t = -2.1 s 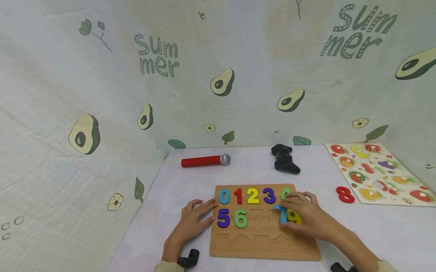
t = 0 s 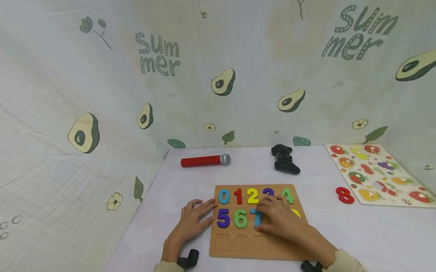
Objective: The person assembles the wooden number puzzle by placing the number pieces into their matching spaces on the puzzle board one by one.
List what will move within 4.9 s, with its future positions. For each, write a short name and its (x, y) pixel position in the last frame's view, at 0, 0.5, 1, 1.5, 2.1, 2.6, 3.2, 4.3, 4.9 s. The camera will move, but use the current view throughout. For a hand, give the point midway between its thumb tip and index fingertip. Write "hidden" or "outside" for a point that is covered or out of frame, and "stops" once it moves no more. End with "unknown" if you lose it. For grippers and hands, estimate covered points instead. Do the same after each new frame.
red number 8 piece: (345, 195) (345, 195) (345, 195) (345, 195) (345, 196) (346, 195) (345, 196) (330, 200) (321, 203)
right hand: (257, 224) (265, 218) (290, 213) (313, 205) (337, 199) (345, 199) (349, 201) (333, 207) (323, 210)

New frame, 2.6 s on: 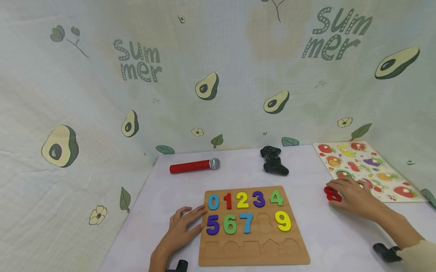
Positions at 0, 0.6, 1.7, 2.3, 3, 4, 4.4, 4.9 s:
red number 8 piece: (332, 194) (332, 195) (317, 201) (308, 204) (298, 209) (280, 217) (274, 219) (268, 221)
right hand: (333, 198) (336, 200) (320, 207) (311, 211) (300, 216) (282, 223) (275, 225) (270, 228)

